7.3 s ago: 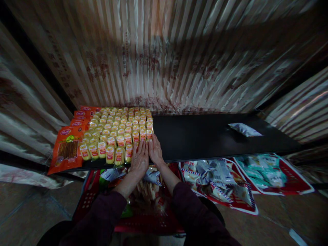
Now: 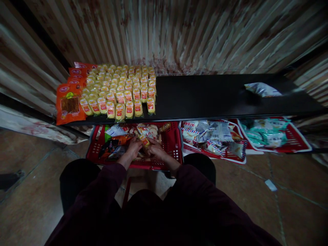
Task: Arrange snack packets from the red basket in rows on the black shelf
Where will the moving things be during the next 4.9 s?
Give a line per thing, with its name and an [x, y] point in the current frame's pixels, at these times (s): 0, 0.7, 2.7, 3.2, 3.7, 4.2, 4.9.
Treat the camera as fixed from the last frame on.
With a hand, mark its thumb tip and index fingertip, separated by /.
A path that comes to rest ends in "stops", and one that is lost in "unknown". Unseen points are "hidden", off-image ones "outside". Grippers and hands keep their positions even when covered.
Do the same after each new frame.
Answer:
yellow snack packet with red label: [146, 142] [145, 143] [144, 129] [144, 131] [144, 131] [144, 130] [147, 128]
left hand: [143, 142]/[140, 134] [143, 143]/[141, 141] [143, 135]/[143, 132] [143, 136]/[142, 133] [145, 136]/[144, 132] [146, 137]/[146, 130] [147, 137]/[144, 134]
right hand: [144, 145]/[143, 139] [146, 150]/[145, 140] [150, 142]/[145, 131] [149, 138]/[147, 129] [149, 138]/[147, 129] [150, 139]/[144, 134] [148, 137]/[148, 128]

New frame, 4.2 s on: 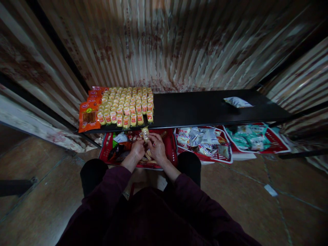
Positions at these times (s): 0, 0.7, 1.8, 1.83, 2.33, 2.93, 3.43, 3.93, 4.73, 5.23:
yellow snack packet with red label: [145, 135] [147, 133] [152, 127] [152, 127] [156, 117] [159, 114] [157, 113] [152, 112] [156, 111] [153, 112]
left hand: [147, 140]/[147, 134] [147, 139]/[145, 137] [149, 133]/[149, 129] [150, 132]/[149, 128] [153, 124]/[153, 118] [154, 125]/[156, 116] [154, 124]/[155, 115] [151, 124]/[152, 115] [155, 124]/[156, 116] [154, 124]/[155, 115]
right hand: [150, 141]/[145, 137] [149, 139]/[149, 133] [153, 131]/[152, 128] [154, 131]/[152, 128] [158, 120]/[157, 118] [162, 116]/[160, 117] [158, 115]/[157, 116] [154, 114]/[153, 114] [158, 114]/[158, 114] [156, 114]/[156, 115]

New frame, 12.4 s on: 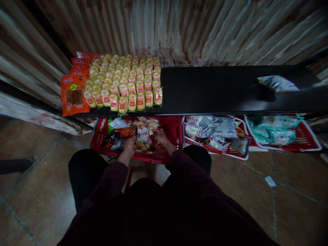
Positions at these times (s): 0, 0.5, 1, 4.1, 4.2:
white snack bag with striped edges: [143, 134] [145, 129] [145, 126] stops
left hand: [136, 137]/[136, 137] [137, 136]/[137, 133] [140, 140]/[140, 139] [149, 140]/[148, 138] [150, 141]/[149, 139]

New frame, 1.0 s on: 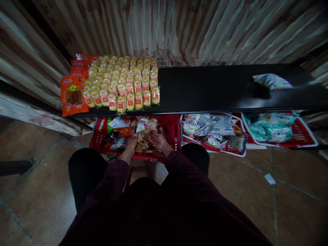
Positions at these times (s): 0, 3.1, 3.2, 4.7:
yellow snack packet with red label: hidden [147, 133] [149, 134] [146, 126]
left hand: [139, 139]/[139, 139] [148, 139]/[147, 137] [149, 140]/[148, 138] [144, 134]/[143, 129]

